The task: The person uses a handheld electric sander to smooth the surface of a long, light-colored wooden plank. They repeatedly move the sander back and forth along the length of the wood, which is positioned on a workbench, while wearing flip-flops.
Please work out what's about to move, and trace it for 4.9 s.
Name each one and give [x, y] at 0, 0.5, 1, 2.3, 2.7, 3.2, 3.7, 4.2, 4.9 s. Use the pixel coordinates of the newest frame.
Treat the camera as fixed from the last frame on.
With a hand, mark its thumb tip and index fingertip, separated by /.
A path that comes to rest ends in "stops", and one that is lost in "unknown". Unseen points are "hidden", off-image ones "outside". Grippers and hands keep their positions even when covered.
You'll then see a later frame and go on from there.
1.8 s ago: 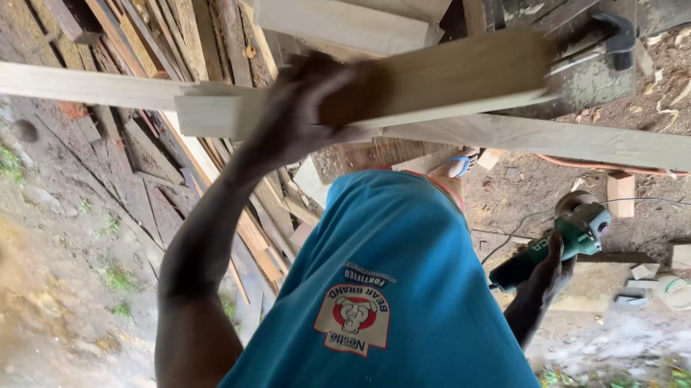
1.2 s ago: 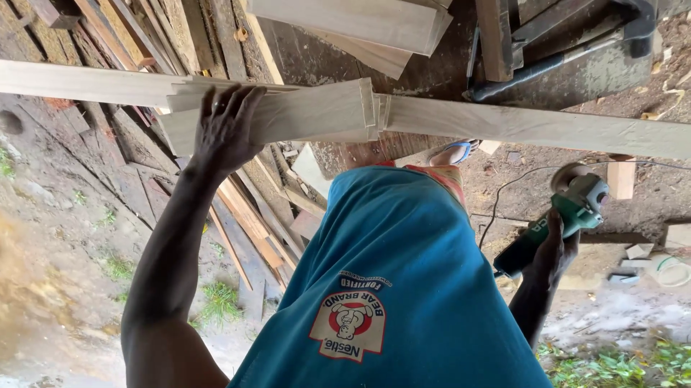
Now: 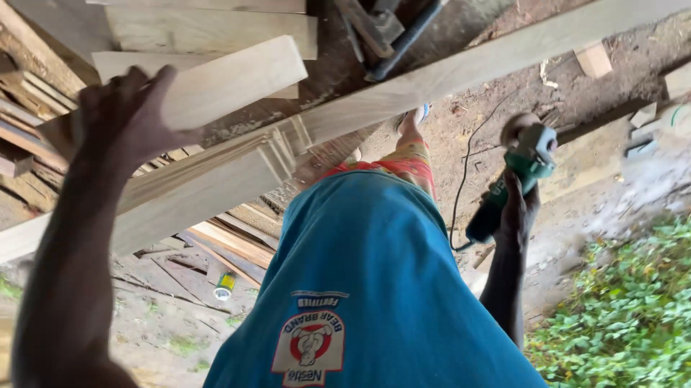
green handheld electric sander: [520, 172] [590, 158] [511, 120] [472, 115] [498, 104] [533, 94] [570, 90] [485, 109] [467, 109]
short light wooden plank: [200, 95] [418, 98] [415, 90] [396, 98] [401, 97] [405, 94] [406, 93] [396, 97] [412, 84]
left hand: [206, 137]/[166, 70] [385, 128]/[375, 110] [385, 116]/[379, 95] [350, 112]/[351, 109] [341, 118]/[349, 111] [338, 118]/[346, 110] [338, 121]/[348, 110] [342, 116]/[350, 106] [353, 112]/[356, 111]
right hand: [513, 175]/[514, 176] [553, 168]/[572, 161] [497, 156]/[518, 120] [464, 142]/[480, 127] [486, 130]/[501, 115] [517, 116]/[531, 104] [555, 102]/[561, 94] [474, 137]/[489, 123] [459, 137]/[478, 113]

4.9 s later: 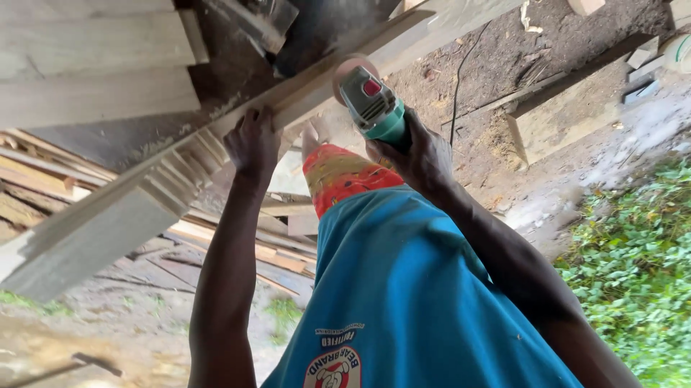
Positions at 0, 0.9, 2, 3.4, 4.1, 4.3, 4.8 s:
green handheld electric sander: [376, 110] [442, 73] [353, 131] [528, 138] [474, 137] [430, 133] [357, 139]
short light wooden plank: [322, 81] [335, 76] [339, 75] [360, 105] [350, 84] [347, 84] [339, 86]
left hand: [264, 120]/[267, 119] [264, 119]/[267, 122] [269, 122]/[269, 125] [316, 162]/[324, 161] [305, 123]/[288, 120] [294, 120]/[284, 112] [277, 116]/[285, 114]
right hand: [370, 145]/[392, 111] [425, 107]/[454, 89] [352, 165]/[374, 123] [506, 147]/[516, 152] [455, 165]/[472, 156] [420, 168]/[436, 149] [359, 174]/[374, 138]

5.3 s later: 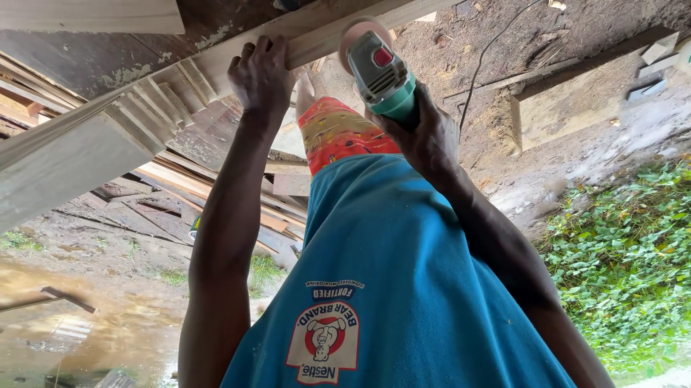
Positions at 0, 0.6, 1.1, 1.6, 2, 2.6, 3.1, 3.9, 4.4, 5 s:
green handheld electric sander: [384, 78] [427, 66] [474, 57] [525, 59] [468, 62] [365, 90] [422, 67] [490, 49] [574, 101] [561, 138]
short light wooden plank: [335, 32] [345, 31] [349, 30] [347, 29] [348, 30] [347, 27] [352, 31] [358, 24] [365, 36] [356, 4]
left hand: [270, 55]/[280, 48] [268, 64]/[281, 49] [297, 69]/[278, 47] [283, 51]/[278, 46] [299, 67]/[279, 44] [274, 62]/[280, 54] [278, 55]/[280, 58] [299, 61]/[282, 46] [362, 89]/[360, 90] [390, 57]/[377, 62]
right hand: [375, 121]/[402, 92] [411, 106]/[436, 87] [450, 88]/[476, 69] [501, 75]/[515, 65] [444, 95]/[462, 81] [363, 130]/[387, 89] [404, 108]/[436, 78] [465, 82]/[486, 71] [549, 107]/[559, 116] [537, 142]/[538, 153]

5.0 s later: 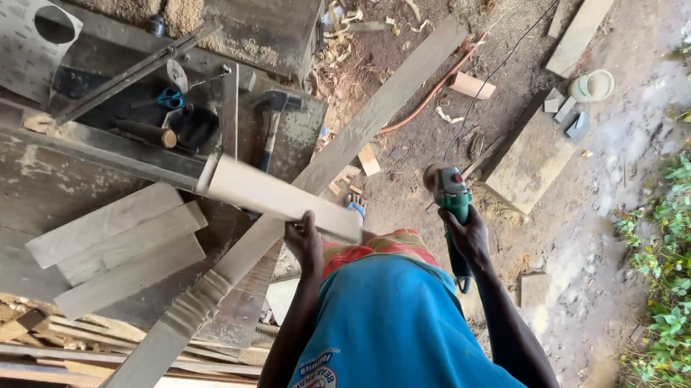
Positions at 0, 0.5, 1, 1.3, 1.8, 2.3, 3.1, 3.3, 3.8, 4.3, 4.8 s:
green handheld electric sander: [453, 199] [418, 203] [325, 222] [300, 235] [315, 221] [334, 206] [368, 184] [329, 210] [324, 213] [336, 200] [348, 190]
short light wooden plank: [281, 198] [294, 209] [295, 210] [296, 207] [287, 219] [291, 216] [294, 214] [291, 215] [295, 207] stops
left hand: [312, 212]/[309, 218] [286, 224]/[281, 214] [268, 241]/[258, 231] [263, 239]/[257, 231] [268, 248]/[255, 231] stops
right hand: [438, 210]/[452, 216] [409, 218]/[422, 216] [329, 248]/[343, 229] [309, 260]/[315, 230] [317, 245]/[328, 224] [331, 229]/[346, 212] [360, 200]/[369, 190] [329, 234]/[344, 221] [327, 238]/[338, 213] [337, 226]/[351, 211] [344, 212]/[358, 197]

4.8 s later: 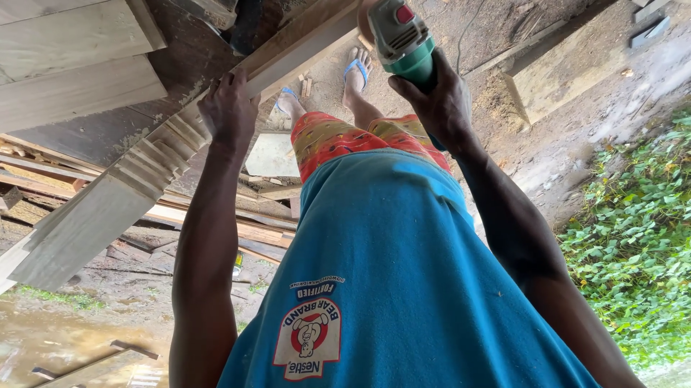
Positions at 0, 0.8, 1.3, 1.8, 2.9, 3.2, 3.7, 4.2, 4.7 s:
green handheld electric sander: [405, 45] [499, 64] [483, 80] [469, 80] [326, 93] [344, 79] [375, 59] [404, 39] [399, 49]
short light wooden plank: [304, 48] [315, 41] [317, 55] [292, 45] [288, 66] [291, 62] [297, 58] stops
left hand: [261, 96]/[243, 68] [298, 103]/[259, 64] [299, 130]/[264, 75] [241, 98]/[238, 67] [252, 96]/[251, 78] [249, 98]/[250, 81] stops
right hand: [391, 81]/[413, 60] [472, 77]/[490, 81] [465, 99]/[474, 95] [451, 102]/[464, 96] [328, 131]/[347, 103] [343, 116]/[366, 93] [368, 96]/[387, 72] [392, 76]/[411, 55] [388, 88]/[407, 71]

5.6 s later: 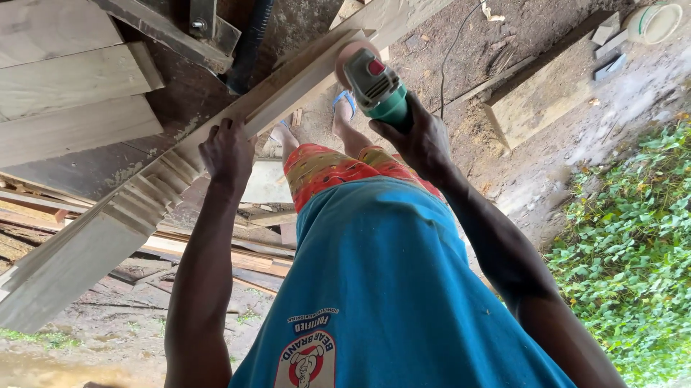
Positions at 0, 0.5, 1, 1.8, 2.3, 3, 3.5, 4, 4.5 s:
green handheld electric sander: [377, 88] [417, 68] [335, 119] [489, 98] [445, 159] [394, 186] [393, 198] [393, 192] [407, 190]
short light wooden plank: [302, 84] [301, 88] [297, 89] [292, 106] [238, 153] outside outside outside outside
short pinkish wooden plank: [54, 28] [54, 28] [54, 28] [54, 28] [54, 28] [54, 28] [54, 28] [47, 31] [12, 52]
left hand: [252, 133]/[244, 124] [256, 141]/[243, 116] [252, 133]/[243, 127] [276, 148]/[276, 111] [280, 142]/[258, 104] outside outside outside outside
right hand: [370, 125]/[395, 100] [405, 104]/[420, 90] [340, 155]/[355, 119] [471, 107]/[485, 108] [429, 155]/[438, 155] [367, 177]/[390, 163] [367, 192]/[391, 180] [379, 186]/[404, 175] [386, 176]/[399, 169]

